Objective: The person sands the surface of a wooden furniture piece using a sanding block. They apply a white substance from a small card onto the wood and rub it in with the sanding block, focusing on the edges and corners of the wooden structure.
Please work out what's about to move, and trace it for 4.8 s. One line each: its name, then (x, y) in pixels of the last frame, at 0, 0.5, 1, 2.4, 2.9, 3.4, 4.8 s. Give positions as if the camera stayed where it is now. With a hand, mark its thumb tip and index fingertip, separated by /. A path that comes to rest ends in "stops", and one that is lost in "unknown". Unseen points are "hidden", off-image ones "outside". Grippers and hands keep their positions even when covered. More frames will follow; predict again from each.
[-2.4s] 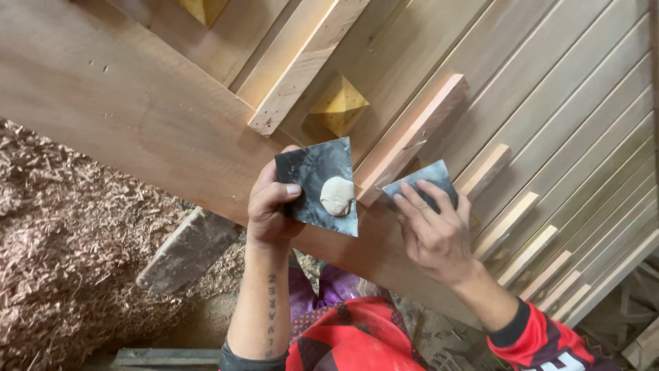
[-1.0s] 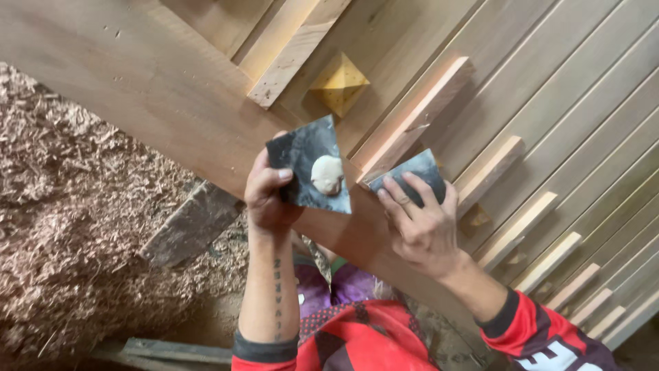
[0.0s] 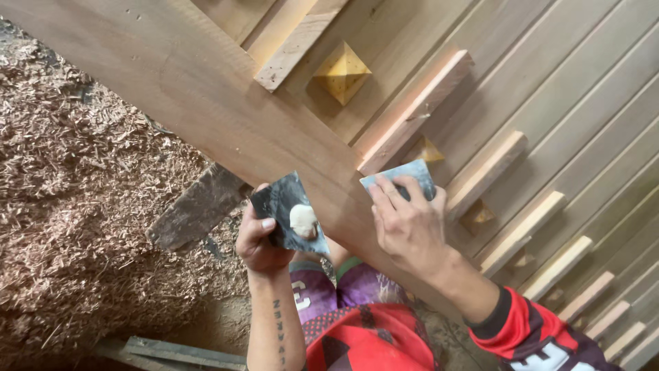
dark square metal card with white putty: (291, 214) (312, 226) (259, 334) outside (176, 328) (334, 166) (355, 81)
blue-gray flat scraper card: (401, 183) (382, 268) outside outside outside (379, 252) (413, 222)
left hand: (266, 221)/(277, 191) (290, 247)/(293, 210) (225, 360)/(242, 307) outside (135, 345)/(174, 276) (311, 151)/(334, 122) (338, 56)/(349, 48)
right hand: (377, 208)/(374, 184) (396, 294)/(373, 271) outside outside outside (397, 285)/(382, 231) (424, 232)/(421, 219)

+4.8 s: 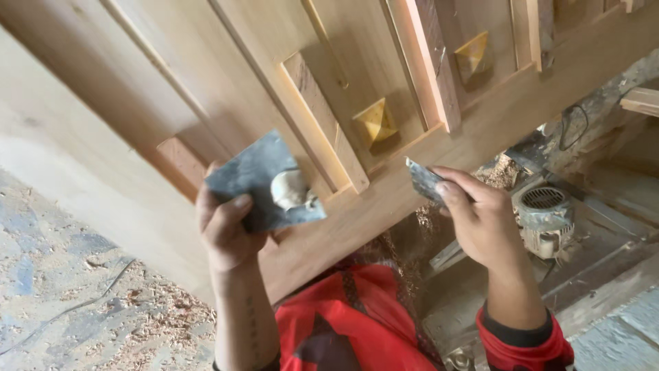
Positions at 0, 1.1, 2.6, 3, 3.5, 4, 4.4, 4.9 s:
dark square metal card with white putty: (266, 185) (199, 174) (209, 157) (213, 167) (214, 169) (225, 221) (245, 254) (243, 256)
blue-gray flat scraper card: (426, 182) (394, 142) (417, 111) (419, 109) (416, 125) (461, 140) (324, 107) (272, 129)
left hand: (238, 203)/(237, 176) (183, 169)/(187, 154) (196, 153)/(198, 151) (197, 167)/(195, 165) (196, 173)/(199, 162) (207, 228)/(212, 214) (229, 272)/(229, 252) (232, 270)/(233, 248)
right hand: (442, 184)/(433, 167) (400, 154)/(397, 130) (420, 130)/(402, 115) (421, 131)/(401, 118) (428, 139)/(414, 120) (547, 122)/(480, 106) (334, 158)/(315, 136) (299, 170)/(281, 158)

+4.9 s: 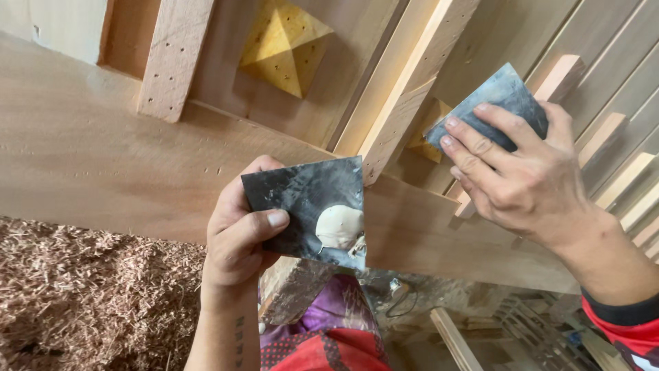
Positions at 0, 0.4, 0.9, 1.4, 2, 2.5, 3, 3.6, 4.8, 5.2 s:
dark square metal card with white putty: (311, 210) (304, 209) (312, 206) (273, 200) (309, 241) (297, 276) (294, 270) (307, 235) (219, 181) (223, 181)
blue-gray flat scraper card: (489, 115) (476, 117) (497, 160) (477, 136) (461, 145) (450, 163) (454, 165) (450, 137) (490, 110) (484, 119)
left hand: (275, 218)/(289, 188) (277, 206)/(291, 179) (282, 209)/(295, 182) (261, 241)/(258, 216) (310, 263)/(295, 247) (289, 272)/(273, 249) (286, 271)/(271, 247) (296, 261)/(284, 234) (205, 213)/(201, 185) (208, 214)/(201, 179)
right hand: (450, 165)/(445, 142) (440, 156)/(435, 133) (483, 203)/(474, 171) (459, 189)/(448, 166) (464, 185)/(444, 170) (446, 201)/(427, 188) (444, 203)/(426, 187) (428, 174)/(422, 155) (457, 159)/(452, 133) (454, 168)/(444, 137)

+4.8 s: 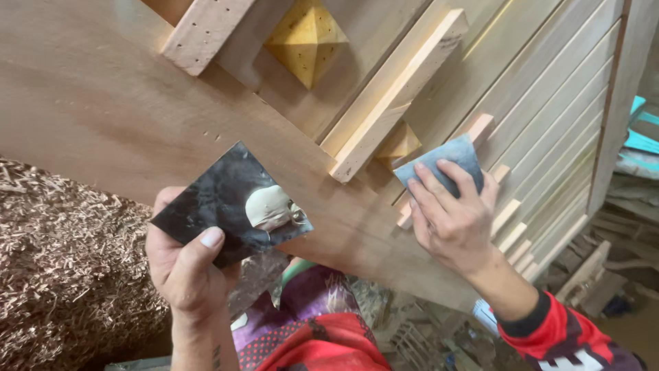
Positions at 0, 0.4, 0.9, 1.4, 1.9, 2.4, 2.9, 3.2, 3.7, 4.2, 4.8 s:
dark square metal card with white putty: (232, 206) (238, 206) (245, 212) (250, 214) (246, 217) (252, 215) (260, 209) (268, 212) (267, 200) (262, 215) (263, 209)
blue-gray flat scraper card: (441, 171) (437, 177) (386, 164) (385, 183) (405, 170) (411, 156) (369, 205) (365, 199) (404, 158) (390, 163) (400, 154)
left hand: (215, 236)/(211, 209) (221, 236)/(215, 203) (226, 240)/(217, 206) (231, 242)/(222, 208) (232, 242)/(224, 209) (231, 243)/(222, 212) (250, 238)/(239, 206) (260, 233)/(255, 202) (246, 211)/(241, 169) (238, 217)/(237, 173) (237, 227)/(239, 190)
right hand: (416, 204)/(415, 185) (415, 210)/(410, 187) (367, 204)/(362, 182) (367, 216)/(359, 186) (387, 207)/(380, 189) (386, 186)/(382, 158) (361, 249)/(353, 223) (354, 250)/(339, 228) (388, 195)/(384, 168) (365, 194)/(363, 165) (380, 187)/(372, 162)

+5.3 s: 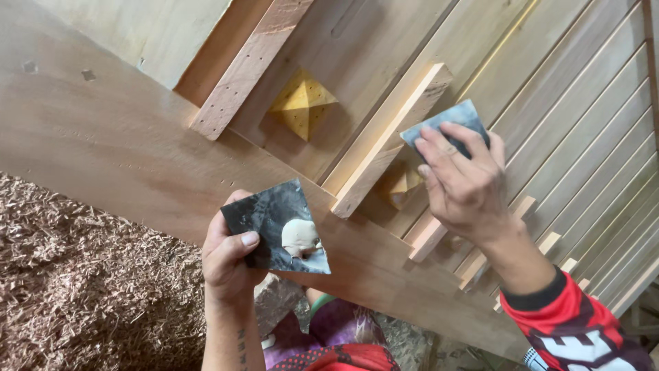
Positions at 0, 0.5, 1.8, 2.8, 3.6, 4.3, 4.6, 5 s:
dark square metal card with white putty: (278, 228) (276, 230) (271, 228) (268, 234) (265, 223) (110, 318) outside outside
blue-gray flat scraper card: (447, 130) (460, 128) (483, 108) (502, 98) (417, 167) (222, 363) outside outside
left hand: (248, 239)/(262, 207) (246, 238)/(260, 207) (243, 233)/(259, 207) (240, 232)/(256, 210) (238, 232)/(247, 197) (61, 357)/(60, 285) outside outside
right hand: (426, 167)/(420, 141) (434, 158)/(432, 133) (452, 145)/(451, 118) (471, 129)/(476, 105) (431, 197)/(417, 162) outside/(226, 346) outside outside

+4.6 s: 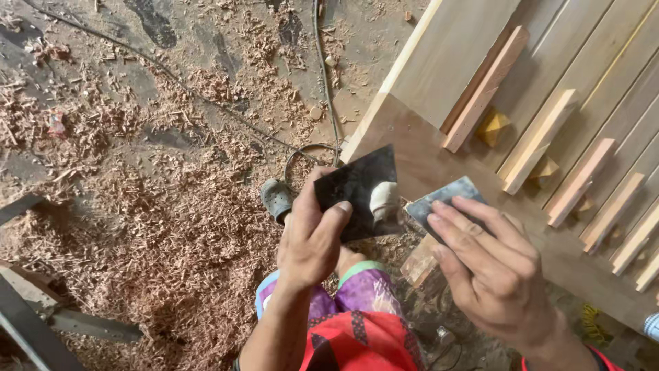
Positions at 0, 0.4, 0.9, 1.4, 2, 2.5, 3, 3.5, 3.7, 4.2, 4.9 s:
dark square metal card with white putty: (358, 196) (341, 184) (338, 156) (341, 148) (347, 148) (346, 149) (355, 147) (354, 152) (354, 149) (363, 146) (353, 146)
blue-gray flat scraper card: (447, 207) (382, 233) (462, 168) (461, 168) (461, 158) (481, 143) (496, 134) (505, 130) (488, 148) (522, 115) (522, 107)
left hand: (340, 205)/(343, 182) (330, 196)/(331, 173) (322, 166)/(324, 143) (324, 159)/(326, 137) (331, 158)/(334, 137) (331, 159)/(332, 138) (338, 157)/(339, 138) (339, 159)/(337, 142) (341, 154)/(340, 136) (351, 152)/(350, 132) (337, 155)/(338, 133)
right hand: (436, 245)/(434, 217) (397, 254)/(393, 233) (469, 179)/(470, 162) (435, 185)/(438, 166) (449, 176)/(446, 161) (461, 166)/(459, 148) (473, 163)/(473, 143) (480, 149)/(479, 130) (465, 165)/(465, 148) (491, 141)/(494, 123) (512, 127)/(512, 110)

